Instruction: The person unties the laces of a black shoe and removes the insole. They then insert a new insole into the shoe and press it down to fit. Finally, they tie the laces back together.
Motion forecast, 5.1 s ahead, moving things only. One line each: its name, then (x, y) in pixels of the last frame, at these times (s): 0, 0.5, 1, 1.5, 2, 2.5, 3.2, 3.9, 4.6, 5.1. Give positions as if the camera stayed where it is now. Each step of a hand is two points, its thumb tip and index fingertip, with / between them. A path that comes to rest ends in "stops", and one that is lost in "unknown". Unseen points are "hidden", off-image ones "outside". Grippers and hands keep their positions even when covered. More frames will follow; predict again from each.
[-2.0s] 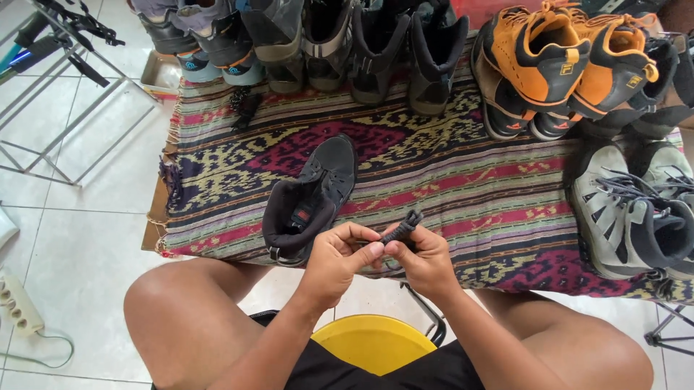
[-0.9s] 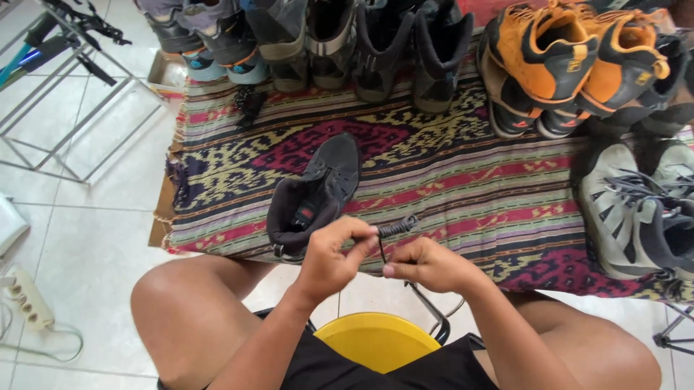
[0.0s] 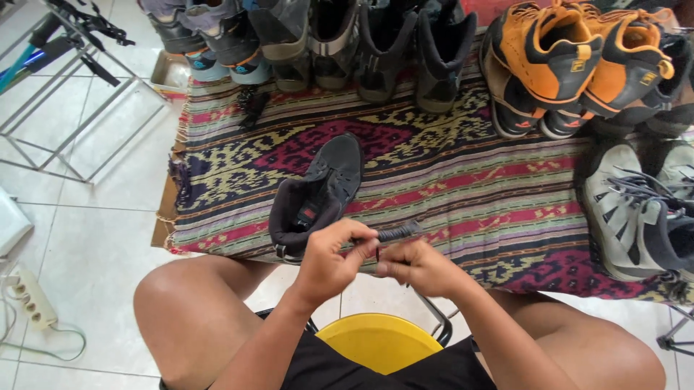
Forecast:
black hiking shoe: (316, 197) (316, 197) (316, 197) (316, 197) (316, 197) (316, 197) (321, 197) (390, 216) (385, 218) (392, 217)
bundled black shoelace: (395, 233) (416, 286) (392, 218) (400, 220) (400, 229) (387, 252) (465, 191) (473, 208) stops
left hand: (376, 241)/(376, 239) (398, 279)/(401, 279) (375, 232)/(376, 218) (384, 236)/(385, 232) (387, 243)/(388, 240) (371, 230)/(377, 236) (300, 195)/(295, 192) (365, 233)/(356, 227) (366, 236)/(357, 229) (360, 236)/(354, 230)
right hand: (376, 267)/(380, 276) (407, 240)/(404, 244) (381, 247)/(377, 243) (395, 236)/(391, 229) (395, 245)/(389, 247) (382, 269)/(384, 237) (461, 207)/(476, 181) (390, 246)/(385, 217) (402, 178)/(397, 171) (382, 217)/(394, 217)

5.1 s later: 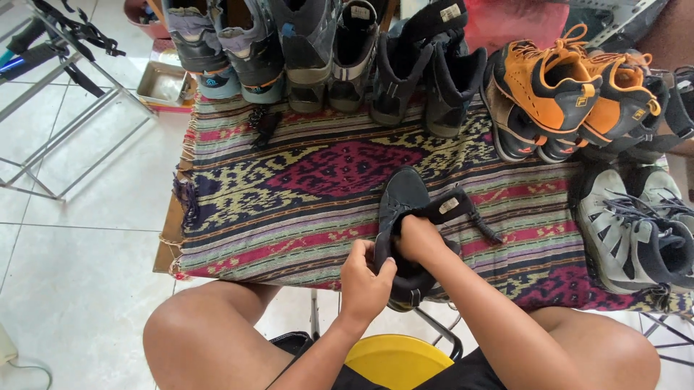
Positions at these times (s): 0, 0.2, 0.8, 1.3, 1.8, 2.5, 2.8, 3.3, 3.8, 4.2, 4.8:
black hiking shoe: (410, 238) (409, 240) (422, 214) (426, 221) (427, 230) (467, 257) stops
black and light blue insole: hidden hidden hidden (452, 264) (435, 295) outside hidden outside outside hidden hidden
left hand: (392, 259)/(383, 253) (385, 259)/(379, 255) (394, 267)/(395, 246) (388, 256)/(395, 236) (372, 228)/(373, 217) (404, 274)/(434, 260) (381, 261)/(447, 263) (293, 260)/(371, 226) (246, 272)/(183, 252) outside/(454, 321) (364, 266)/(441, 263)
right hand: (397, 238)/(408, 238) (393, 237)/(402, 244) (429, 213)/(431, 228) (447, 207)/(450, 218) (417, 272)/(423, 282) (405, 333)/(416, 333) outside (408, 359)/(385, 283) (399, 277)/(366, 287) (471, 248)/(433, 247) (462, 358)/(462, 290)

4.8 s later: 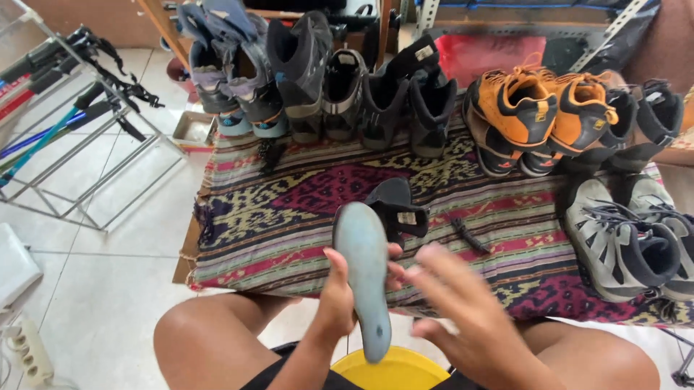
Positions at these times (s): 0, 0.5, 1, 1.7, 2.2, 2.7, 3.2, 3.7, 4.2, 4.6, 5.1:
black hiking shoe: (385, 217) (385, 217) (385, 217) (368, 226) (418, 258) (440, 289) (428, 283) (412, 289) (397, 275) (348, 232) (328, 250)
black and light blue insole: (365, 276) (372, 277) (390, 260) (456, 194) (459, 200) stops
left hand: (326, 250)/(399, 252) (340, 260)/(398, 257) (355, 277)/(400, 252) (394, 267)/(381, 238) (368, 267)/(368, 257) (382, 267)/(389, 272) (413, 312)/(399, 255) (404, 293)/(402, 270) (385, 288)/(371, 269) (356, 265)/(305, 231) (343, 278)/(285, 258)
right hand: (414, 331)/(413, 272) (435, 262)/(432, 219) (428, 302)/(440, 246) (447, 241)/(475, 218) (446, 250)/(437, 241) (450, 338)/(413, 310) (435, 326)/(411, 281) (372, 330)/(368, 318) (353, 342)/(344, 335) (488, 259)/(480, 245) (423, 261)/(413, 242)

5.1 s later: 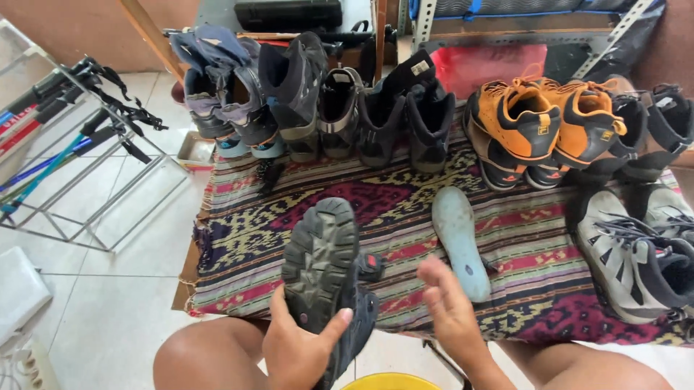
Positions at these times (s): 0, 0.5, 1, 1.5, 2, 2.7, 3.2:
black hiking shoe: (325, 287) (411, 309) (409, 282) (392, 298) (437, 318) (416, 299) (407, 277)
left hand: (345, 310)/(286, 286) (290, 237)/(288, 198) (426, 332)/(380, 259) (339, 276)/(396, 261) (391, 286)/(386, 270) (399, 300)/(403, 294) (418, 321)/(402, 289)
right hand: (430, 291)/(420, 268) (443, 298)/(418, 282) (454, 307)/(416, 285) (445, 313)/(452, 271) (490, 258)/(483, 271) (472, 277)/(477, 277) (437, 288)/(415, 279)

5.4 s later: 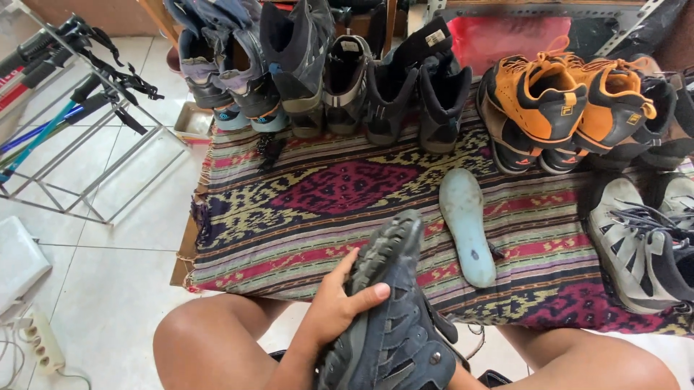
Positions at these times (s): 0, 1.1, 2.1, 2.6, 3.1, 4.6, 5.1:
black hiking shoe: (385, 314) (395, 257) (407, 265) (409, 260) (385, 258) (336, 250) (336, 250)
black and light blue insole: (467, 226) (467, 226) (467, 226) (472, 222) (428, 222) (350, 275) (394, 308)
left hand: (385, 287)/(357, 248) (355, 250)/(367, 237) (390, 269)/(390, 263) (371, 225)/(356, 199) (363, 267)/(359, 222) (372, 286)/(376, 264) (401, 298)/(420, 309)

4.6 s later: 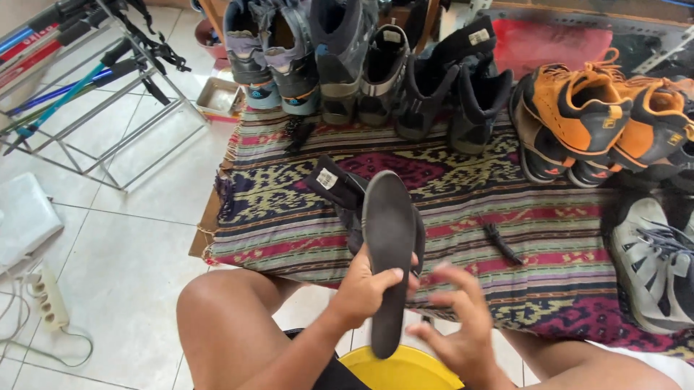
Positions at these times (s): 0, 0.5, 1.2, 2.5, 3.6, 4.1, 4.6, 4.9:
black hiking shoe: (352, 211) (352, 211) (352, 211) (352, 211) (352, 211) (352, 211) (352, 211) (380, 231)
black and light blue insole: (389, 260) (426, 297) (358, 233) (427, 323) (470, 313) (386, 229) (448, 273) (463, 249)
left hand: (403, 274)/(407, 254) (435, 288)/(449, 302) (332, 220)/(400, 232) (433, 340)/(434, 344) (447, 337)/(452, 320) (397, 253)/(386, 231) (435, 298)/(431, 274) (371, 238)/(350, 218)
right hand: (410, 327)/(433, 305) (474, 292)/(517, 248) (444, 336)/(446, 288) (477, 283)/(484, 272) (483, 278)/(472, 256) (418, 310)/(415, 292) (451, 340)/(427, 324) (467, 309)/(477, 250)

